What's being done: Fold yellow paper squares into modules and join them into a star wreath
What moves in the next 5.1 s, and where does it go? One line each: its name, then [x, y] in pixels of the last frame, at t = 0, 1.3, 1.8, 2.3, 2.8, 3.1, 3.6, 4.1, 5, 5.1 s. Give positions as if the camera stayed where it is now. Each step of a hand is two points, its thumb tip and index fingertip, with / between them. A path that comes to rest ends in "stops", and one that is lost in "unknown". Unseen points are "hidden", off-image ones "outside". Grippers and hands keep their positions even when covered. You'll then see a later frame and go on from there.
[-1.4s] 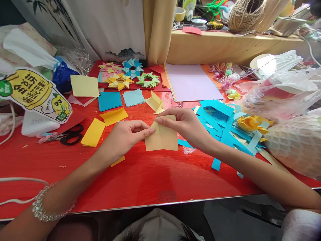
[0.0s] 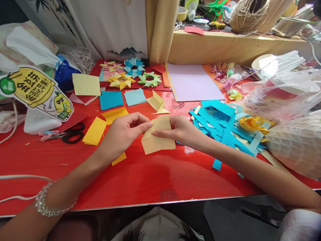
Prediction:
pale yellow paper square: [158, 135] [155, 137] [155, 138] [155, 138] [157, 138] [157, 139] [154, 136] [160, 128] [158, 131] [158, 132]
left hand: [153, 123]/[151, 129] [152, 121]/[149, 127] [154, 125]/[150, 130] [154, 124]/[147, 129] [155, 124]/[148, 131] [154, 122]/[153, 128] [149, 118]/[146, 123] [152, 120]/[150, 121] [151, 119]/[150, 124] [152, 120]/[151, 125]
right hand: [152, 133]/[153, 135] [160, 120]/[155, 122] [156, 125]/[151, 127] [154, 123]/[158, 135] [157, 121]/[159, 134] [154, 125]/[160, 136] [153, 127]/[170, 136] [159, 117]/[158, 124] [160, 119]/[156, 119] [158, 120]/[154, 114]

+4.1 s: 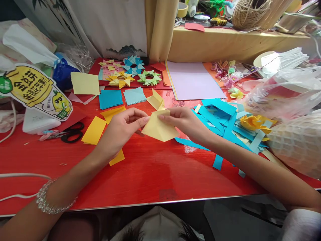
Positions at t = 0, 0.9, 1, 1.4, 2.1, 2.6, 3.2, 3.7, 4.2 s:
pale yellow paper square: [160, 127] [157, 131] [157, 132] [157, 133] [155, 131] [160, 110] [153, 121] [154, 125] [156, 126]
left hand: [152, 119]/[150, 120] [150, 119]/[149, 124] [151, 120]/[150, 125] [153, 122]/[151, 127] [147, 116]/[145, 122] [151, 118]/[149, 123] [151, 120]/[145, 123] [148, 117]/[147, 118] [144, 114]/[150, 112]
right hand: [158, 116]/[158, 123] [159, 118]/[155, 119] [158, 119]/[154, 113] [156, 125]/[153, 128] [155, 122]/[161, 128] [158, 116]/[154, 118] [153, 122]/[155, 129] [160, 117]/[156, 117] [164, 113]/[158, 114]

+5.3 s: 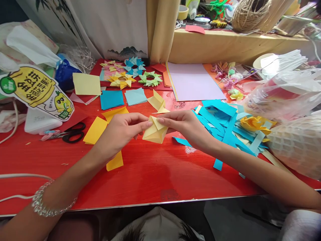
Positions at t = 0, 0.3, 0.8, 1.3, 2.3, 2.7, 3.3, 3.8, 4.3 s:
pale yellow paper square: [155, 130] [156, 131] [148, 120] [154, 117] [154, 122] [157, 121] [156, 123] [151, 121] [158, 130]
left hand: [153, 123]/[152, 128] [153, 124]/[152, 129] [142, 109]/[140, 114] [150, 116]/[144, 116] [152, 118]/[150, 112] [156, 120]/[156, 118] [152, 120]/[153, 118] [149, 118]/[146, 109] [156, 125]/[157, 123]
right hand: [158, 119]/[152, 123] [157, 120]/[153, 125] [157, 118]/[155, 125] [161, 116]/[153, 114] [161, 115]/[150, 125] [160, 117]/[154, 120] [162, 119]/[160, 117] [159, 127]/[159, 124] [161, 122]/[161, 124]

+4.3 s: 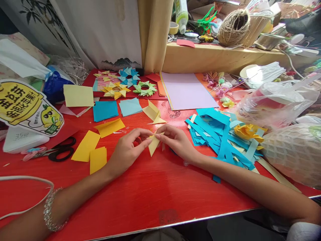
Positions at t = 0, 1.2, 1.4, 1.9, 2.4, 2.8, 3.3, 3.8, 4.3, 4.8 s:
pale yellow paper square: [154, 143] [155, 137] [154, 137] [153, 135] [151, 134] [153, 134] [152, 135] stops
left hand: [152, 139]/[153, 136] [151, 137]/[151, 137] [150, 136]/[150, 137] [149, 135]/[152, 130] [146, 135]/[150, 134] [148, 135]/[151, 135] [152, 134]/[151, 141] [151, 134]/[151, 142] [151, 135]/[150, 142] [154, 139]/[149, 145]
right hand: [157, 136]/[157, 137] [156, 136]/[155, 140] [157, 135]/[159, 141] [157, 134]/[157, 131] [158, 135]/[154, 134] [156, 136]/[156, 130] [155, 135]/[151, 136] [153, 138]/[153, 141] stops

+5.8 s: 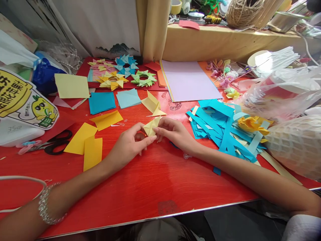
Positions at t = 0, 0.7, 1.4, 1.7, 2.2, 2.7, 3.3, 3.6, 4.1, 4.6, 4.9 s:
pale yellow paper square: [151, 127] [149, 137] [149, 135] [153, 127] [154, 128] [153, 131] [153, 129] [154, 130] [151, 131] [150, 133] [150, 136]
left hand: [156, 136]/[150, 136] [150, 130]/[145, 139] [153, 141]/[159, 128] [151, 135]/[153, 121] [148, 135]/[156, 122] [151, 138]/[157, 125] [147, 135]/[155, 127] [149, 136]/[155, 128] [150, 132]/[151, 132] [152, 132]/[149, 135] [150, 136]/[147, 139]
right hand: [154, 129]/[156, 133] [150, 141]/[158, 148] [153, 137]/[152, 146] [155, 131]/[162, 142] [155, 132]/[151, 134] [156, 133]/[151, 135] [155, 134]/[151, 138] [153, 139]/[148, 120] [150, 139]/[155, 143] [149, 140]/[156, 147] [149, 142]/[159, 147]

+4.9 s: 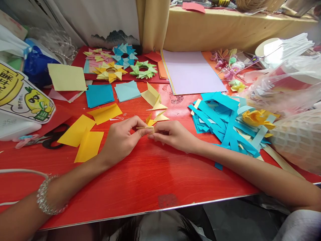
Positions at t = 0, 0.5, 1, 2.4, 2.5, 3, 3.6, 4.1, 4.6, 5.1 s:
pale yellow paper square: [150, 130] [150, 128] [152, 121] [154, 123] [154, 123] [153, 124] [148, 126] [145, 133] [148, 139] [146, 137]
left hand: [150, 130]/[147, 133] [144, 129]/[149, 130] [146, 124]/[148, 119] [147, 126]/[148, 129] [147, 126]/[149, 129] [150, 127]/[149, 130] [151, 128]/[147, 134] [147, 122]/[146, 132] [149, 127]/[153, 133] [152, 125]/[146, 134]
right hand: [149, 136]/[159, 141] [155, 131]/[144, 126] [155, 124]/[155, 114] [154, 127]/[155, 133] [154, 127]/[156, 133] [152, 131]/[153, 136] [151, 134]/[155, 140] [151, 136]/[154, 142] [152, 143]/[152, 148] [149, 148]/[149, 144]

